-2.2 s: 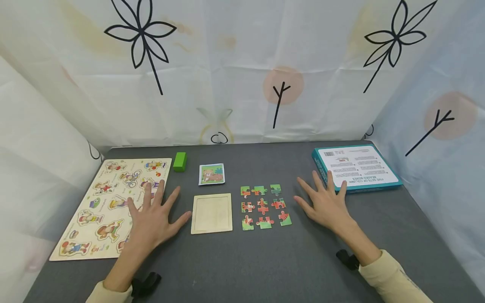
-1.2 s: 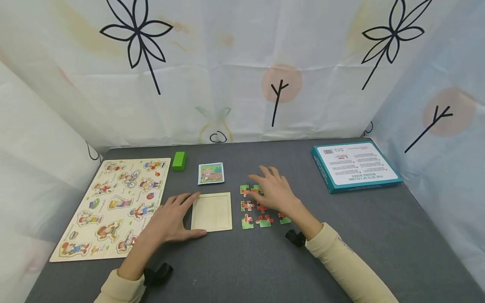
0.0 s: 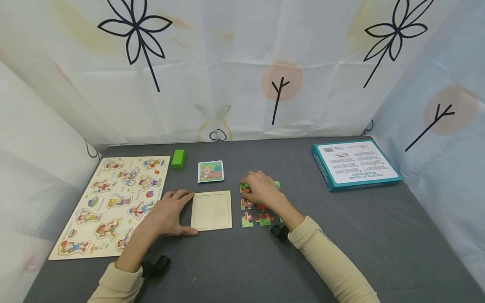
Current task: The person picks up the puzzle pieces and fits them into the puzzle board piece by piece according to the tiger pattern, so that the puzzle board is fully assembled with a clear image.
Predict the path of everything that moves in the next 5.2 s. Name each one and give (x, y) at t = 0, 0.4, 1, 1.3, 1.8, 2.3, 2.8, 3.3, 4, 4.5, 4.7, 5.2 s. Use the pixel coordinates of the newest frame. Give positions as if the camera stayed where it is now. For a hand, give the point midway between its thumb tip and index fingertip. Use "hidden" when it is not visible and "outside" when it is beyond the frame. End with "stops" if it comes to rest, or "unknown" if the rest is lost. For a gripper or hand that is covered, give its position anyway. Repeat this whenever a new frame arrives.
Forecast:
green and orange corner jigsaw piece: (244, 189) (244, 188) (236, 188) (227, 189) (212, 195) (203, 199) stops
right hand: (239, 192) (240, 190) (231, 189) (223, 191) (207, 198) (199, 203) (196, 203) (196, 205) (197, 201) (222, 188) (232, 186) (250, 186)

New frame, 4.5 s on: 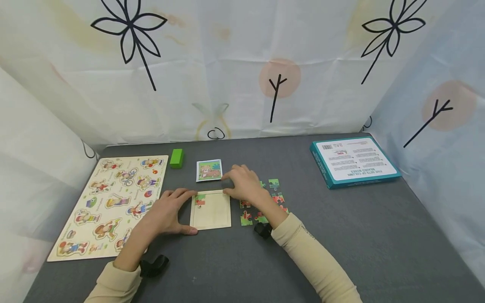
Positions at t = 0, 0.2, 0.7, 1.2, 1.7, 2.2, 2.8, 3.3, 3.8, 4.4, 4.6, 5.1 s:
green and orange edge jigsaw piece: (263, 183) (263, 183) (263, 183) (258, 185) (257, 185) (255, 184) (238, 184) (223, 189) (212, 196) (208, 198) stops
right hand: (221, 187) (230, 185) (248, 184) (253, 187) (252, 188) (249, 186) (232, 187) (216, 191) (207, 198) (202, 201) stops

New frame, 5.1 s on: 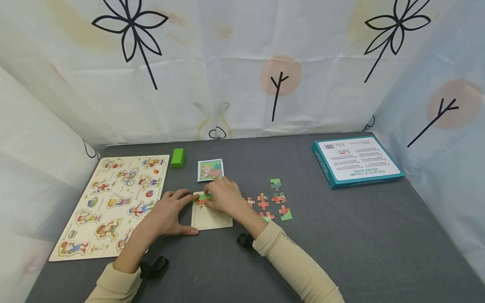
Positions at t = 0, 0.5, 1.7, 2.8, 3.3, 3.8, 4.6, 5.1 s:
green and blue corner jigsaw piece: (276, 183) (276, 183) (276, 183) hidden (275, 181) (276, 181) (266, 180) (243, 185)
right hand: (203, 200) (202, 200) (204, 201) (260, 180) (269, 183) (270, 184) (260, 182) (237, 188)

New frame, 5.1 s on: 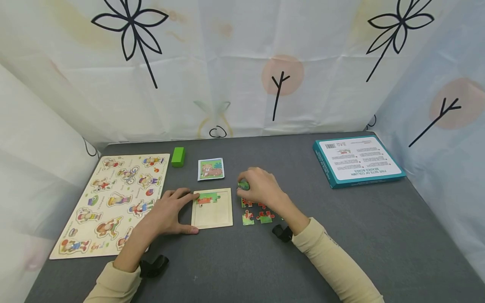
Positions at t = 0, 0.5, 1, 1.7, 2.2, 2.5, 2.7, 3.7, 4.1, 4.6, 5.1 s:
green and blue corner jigsaw piece: (243, 184) (225, 194) stops
right hand: (237, 187) (219, 196) (216, 198) (216, 200) (216, 200) (215, 199) (213, 196) (233, 195) (237, 200) (238, 205) (239, 204)

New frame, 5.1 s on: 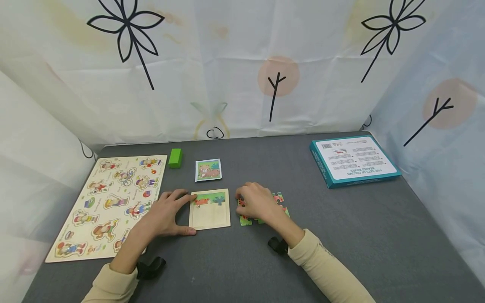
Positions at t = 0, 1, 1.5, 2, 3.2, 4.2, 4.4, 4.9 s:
orange tiger-face edge jigsaw piece: (242, 201) (211, 207) (200, 209) stops
right hand: (237, 205) (209, 213) (198, 216) (191, 211) (201, 211) stops

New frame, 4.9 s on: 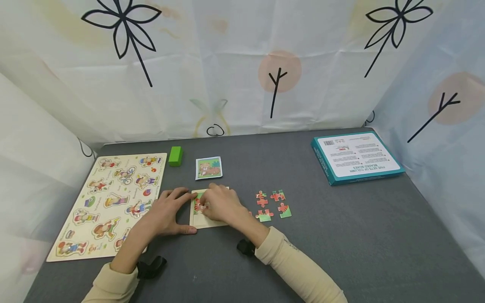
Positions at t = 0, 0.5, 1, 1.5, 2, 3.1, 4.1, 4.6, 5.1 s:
orange tiger-pattern center jigsaw piece: (262, 198) (262, 198) (262, 197) (262, 197) (261, 198) (260, 198) (257, 196) (245, 197) (223, 201)
right hand: (199, 209) (214, 201) (239, 201) (254, 201) (254, 202) (255, 203) (252, 201) (240, 203) (218, 205)

